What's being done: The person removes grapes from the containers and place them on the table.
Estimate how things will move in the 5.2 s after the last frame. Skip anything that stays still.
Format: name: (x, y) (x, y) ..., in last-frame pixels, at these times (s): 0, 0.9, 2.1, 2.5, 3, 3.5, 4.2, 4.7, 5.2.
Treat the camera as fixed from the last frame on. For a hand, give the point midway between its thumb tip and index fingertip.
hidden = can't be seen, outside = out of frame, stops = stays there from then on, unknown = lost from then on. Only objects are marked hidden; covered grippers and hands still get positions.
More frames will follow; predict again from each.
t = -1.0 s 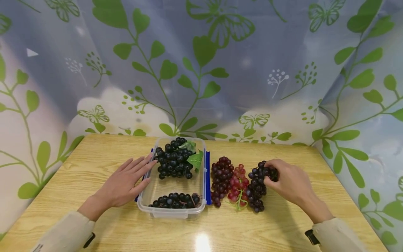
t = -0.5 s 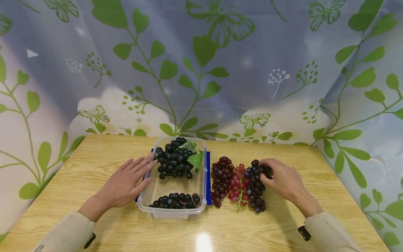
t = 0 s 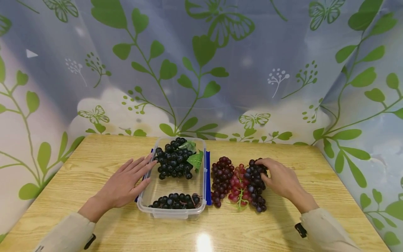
right hand: (255, 167) (255, 169) (248, 171) (233, 173) (211, 175) (192, 182) (181, 192) (179, 194) (177, 197)

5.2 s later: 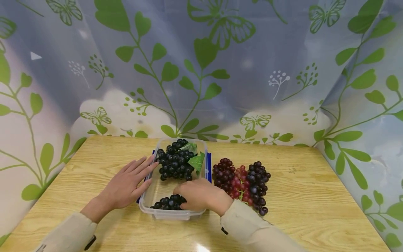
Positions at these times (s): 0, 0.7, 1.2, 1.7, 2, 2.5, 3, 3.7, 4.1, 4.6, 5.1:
small black grape bunch: (173, 203) (172, 203) (172, 203) (172, 199) (174, 193) (181, 181) (204, 172) (252, 161) (273, 163) (286, 174) (282, 183)
right hand: (179, 198) (178, 194) (178, 196) (174, 186) (176, 181) (184, 170) (202, 160) (251, 151) (273, 151) (287, 164) (284, 172)

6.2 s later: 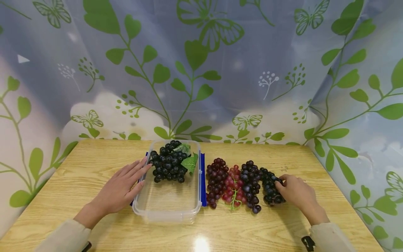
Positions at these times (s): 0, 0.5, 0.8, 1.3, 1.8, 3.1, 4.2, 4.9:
right hand: (274, 179) (273, 181) (272, 180) (271, 174) (264, 170) (227, 162) (188, 153) (173, 158)

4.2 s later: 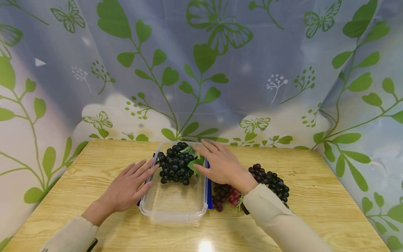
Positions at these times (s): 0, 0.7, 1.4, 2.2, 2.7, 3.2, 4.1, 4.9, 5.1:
large black grape bunch with green leaves: (178, 164) (178, 164) (175, 164) (175, 164) (176, 164) (179, 162) (188, 147) (234, 133) (252, 132)
right hand: (194, 155) (180, 159) (179, 158) (181, 160) (182, 157) (184, 149) (197, 132) (246, 119) (264, 119)

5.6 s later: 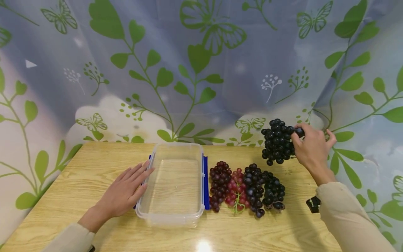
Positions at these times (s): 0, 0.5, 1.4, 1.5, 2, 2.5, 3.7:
large black grape bunch with green leaves: (280, 141) (287, 154) (294, 171) (294, 173) (299, 180) (299, 185) (295, 188)
right hand: (290, 128) (297, 142) (300, 160) (300, 161) (308, 166) (303, 175) (299, 189)

